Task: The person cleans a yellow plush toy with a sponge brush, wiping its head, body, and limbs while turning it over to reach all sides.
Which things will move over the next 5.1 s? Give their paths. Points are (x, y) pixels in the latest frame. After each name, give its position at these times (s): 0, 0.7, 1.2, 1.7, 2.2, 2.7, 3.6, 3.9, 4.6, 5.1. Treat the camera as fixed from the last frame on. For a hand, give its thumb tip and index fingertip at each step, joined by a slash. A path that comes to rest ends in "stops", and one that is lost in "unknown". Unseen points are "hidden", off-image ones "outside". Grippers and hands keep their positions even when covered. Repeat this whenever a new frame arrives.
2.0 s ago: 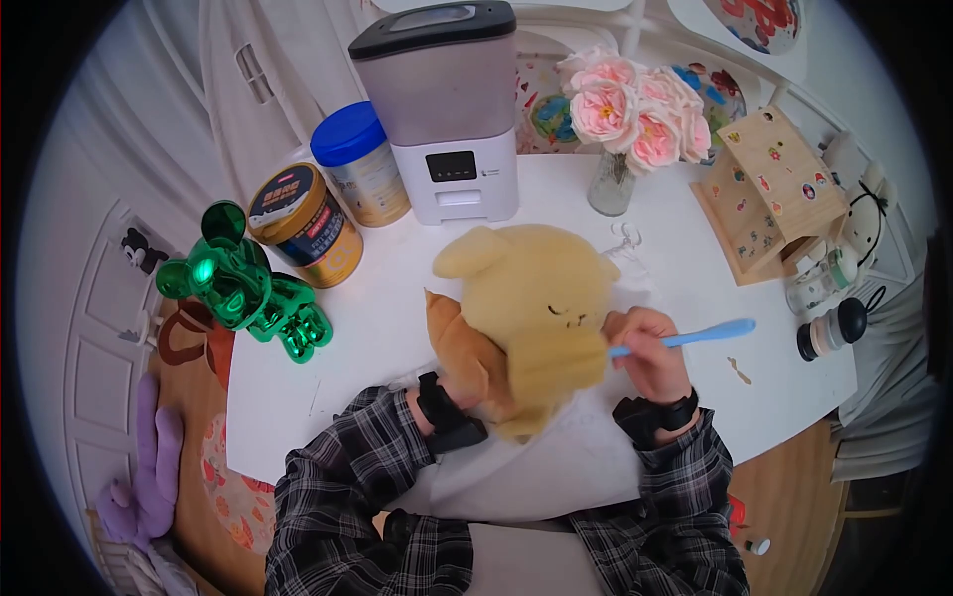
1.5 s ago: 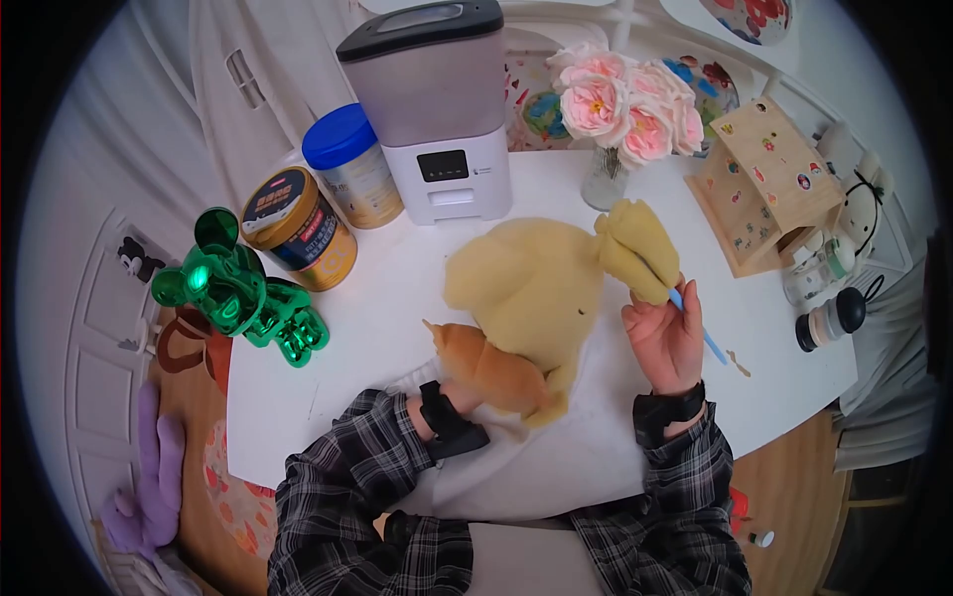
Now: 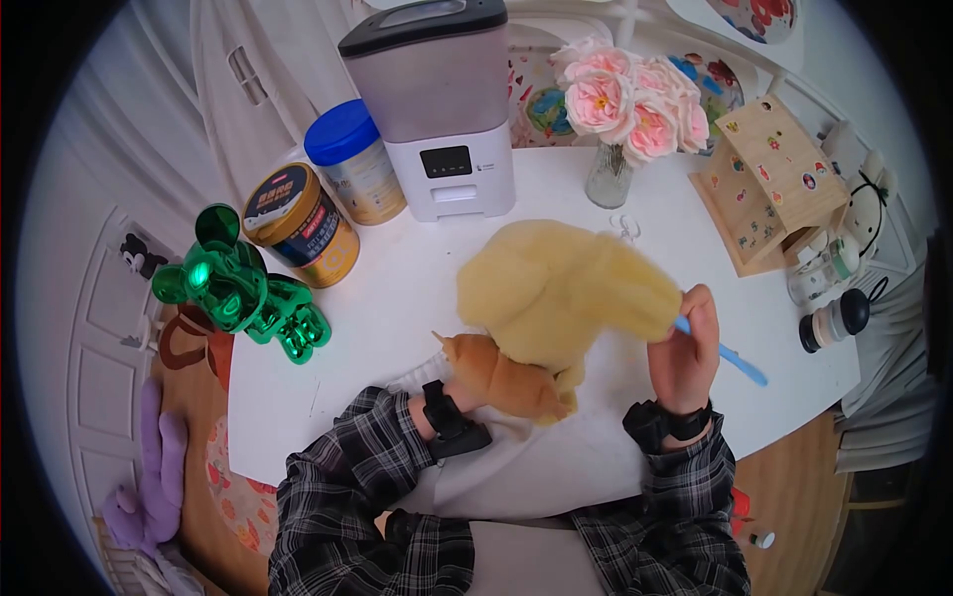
yellow sponge brush with blue handle: (670, 317) (610, 344) (629, 342) (649, 335) (658, 319) (656, 307) (635, 305) (641, 327) (604, 325) (597, 337)
right hand: (690, 317)/(671, 324) (651, 325)/(639, 333) (657, 314)/(644, 323) (663, 308)/(651, 319) (665, 299)/(652, 310) (668, 290)/(653, 300) (657, 294)/(646, 305) (660, 307)/(647, 316) (637, 306)/(624, 317) (633, 314)/(623, 322)

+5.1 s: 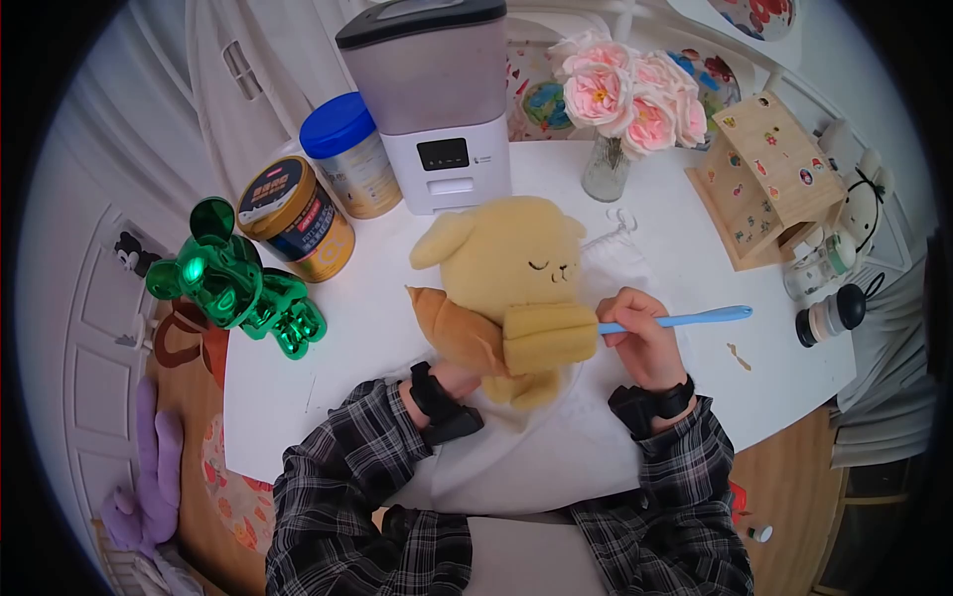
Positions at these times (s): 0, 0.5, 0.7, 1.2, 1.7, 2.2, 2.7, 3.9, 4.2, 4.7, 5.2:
yellow plush dog with brown cushion: (499, 295) (499, 294) (493, 291) (498, 291) (504, 295) (517, 294) (528, 296) (531, 283) (532, 283) (529, 275) (525, 276)
yellow sponge brush with blue handle: (596, 329) (643, 306) (604, 308) (598, 326) (621, 315) (633, 288) (621, 280) (625, 294) (625, 297) (621, 297) (607, 306)
right hand: (632, 305)/(622, 314) (651, 291)/(638, 299) (630, 295)/(621, 304) (638, 300)/(623, 311) (651, 298)/(634, 305) (653, 283)/(637, 290) (651, 276)/(634, 281) (653, 284)/(638, 290) (651, 283)/(637, 289) (644, 280)/(635, 290) (637, 293)/(620, 302)

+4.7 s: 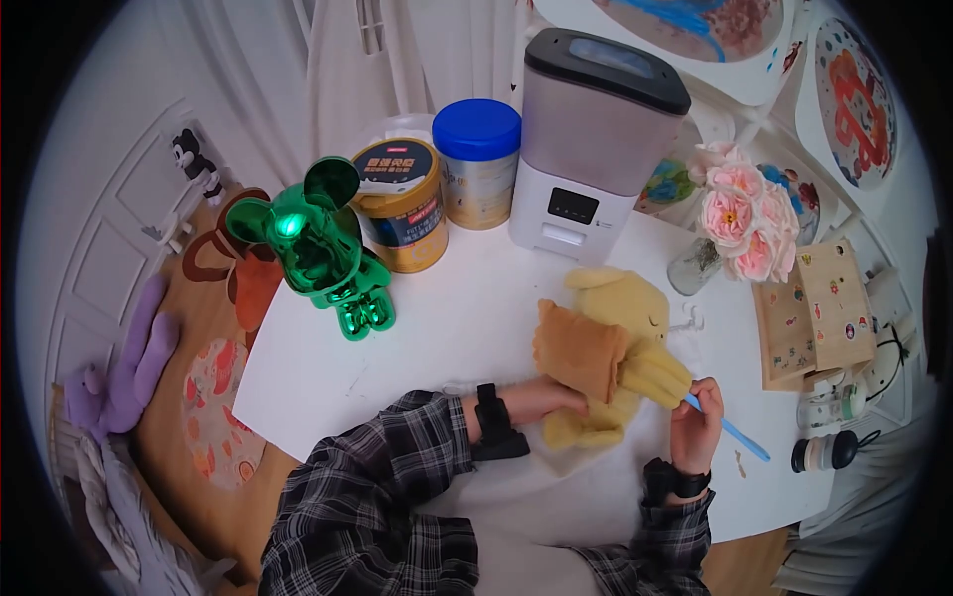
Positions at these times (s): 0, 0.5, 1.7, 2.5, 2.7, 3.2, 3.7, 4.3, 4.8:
yellow plush dog with brown cushion: (614, 349) (609, 346) (606, 351) (603, 355) (600, 354) (600, 353) (602, 353) (595, 350) (591, 347)
yellow sponge brush with blue handle: (683, 395) (673, 400) (673, 399) (678, 402) (674, 401) (675, 399) (676, 400) (669, 405) (664, 408)
right hand: (706, 388)/(696, 393) (699, 398)/(682, 400) (698, 398)/(681, 400) (702, 403)/(689, 406) (700, 403)/(687, 405) (698, 401)/(684, 401) (700, 403)/(685, 402) (696, 405)/(684, 409) (691, 407)/(679, 410)

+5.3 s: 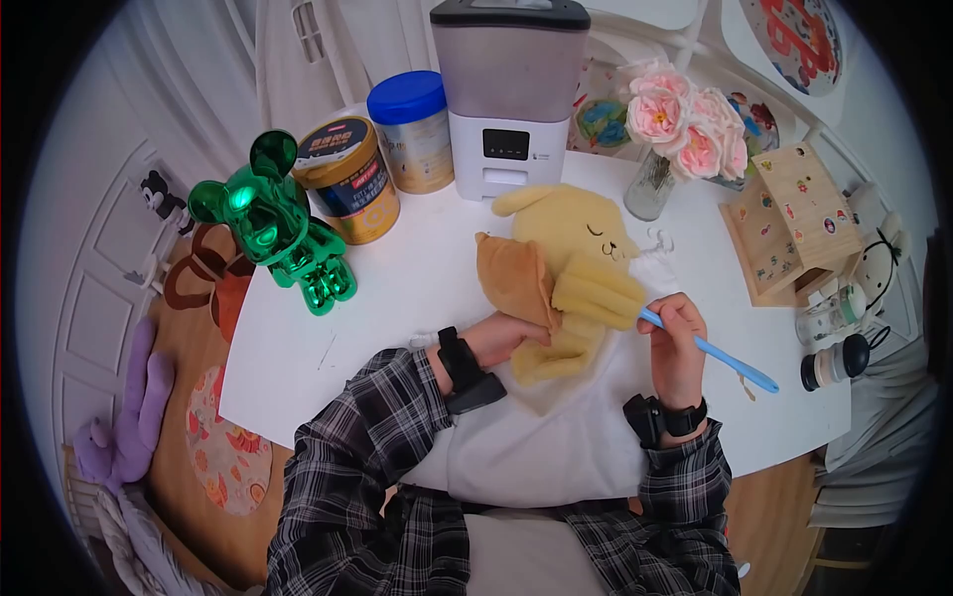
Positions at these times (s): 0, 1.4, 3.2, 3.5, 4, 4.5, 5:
yellow sponge brush with blue handle: (640, 313) (639, 311) hidden (634, 311) (672, 306) (667, 306) (643, 304)

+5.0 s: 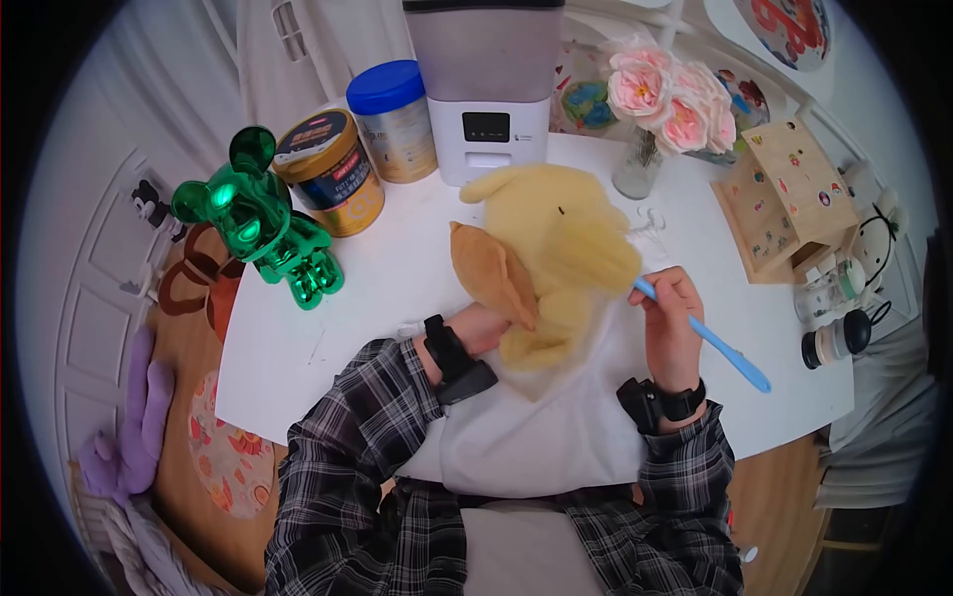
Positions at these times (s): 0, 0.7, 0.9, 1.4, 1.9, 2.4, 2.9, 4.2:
yellow sponge brush with blue handle: (633, 280) (647, 300) (611, 304) (610, 307) (620, 310) (641, 300) (649, 278) (626, 283)
right hand: (662, 285)/(647, 290) (672, 292)/(653, 298) (646, 293)/(628, 299) (644, 300)/(629, 305) (655, 294)/(634, 303) (664, 293)/(645, 293) (670, 283)/(652, 285) (656, 285)/(639, 288)

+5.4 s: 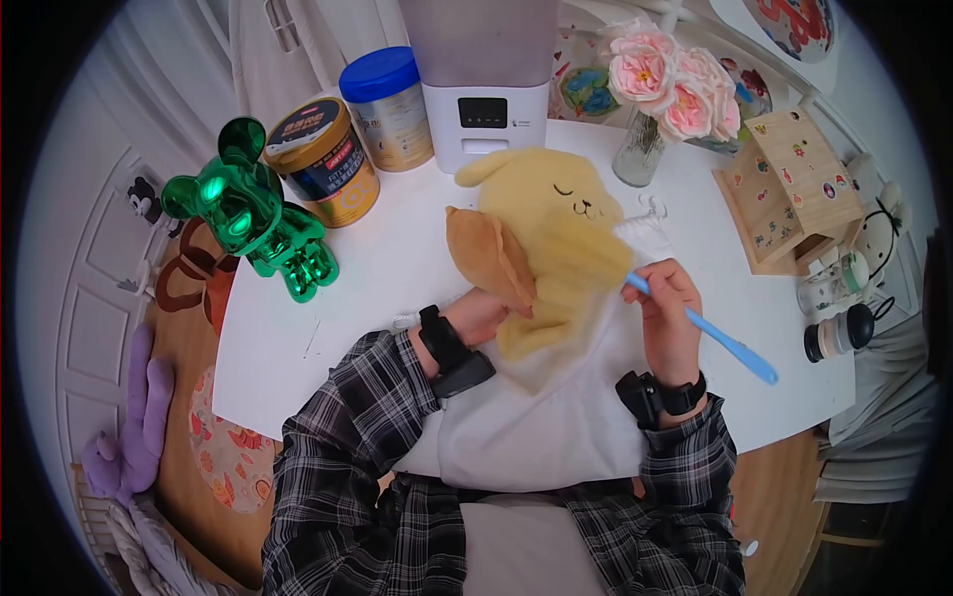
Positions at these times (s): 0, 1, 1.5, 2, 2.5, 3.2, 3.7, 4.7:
yellow plush dog with brown cushion: (533, 246) (536, 248) (537, 248) (532, 247) (535, 248) (543, 247) (547, 246) (551, 256)
yellow sponge brush with blue handle: (625, 277) (644, 274) (637, 270) (625, 289) (635, 271) (643, 268) (648, 268) (652, 272)
right hand: (656, 275)/(638, 280) (670, 277)/(653, 276) (665, 274)/(648, 275) (659, 281)/(642, 283) (664, 271)/(645, 273) (671, 268)/(652, 267) (671, 268)/(653, 267) (673, 262)/(646, 278)

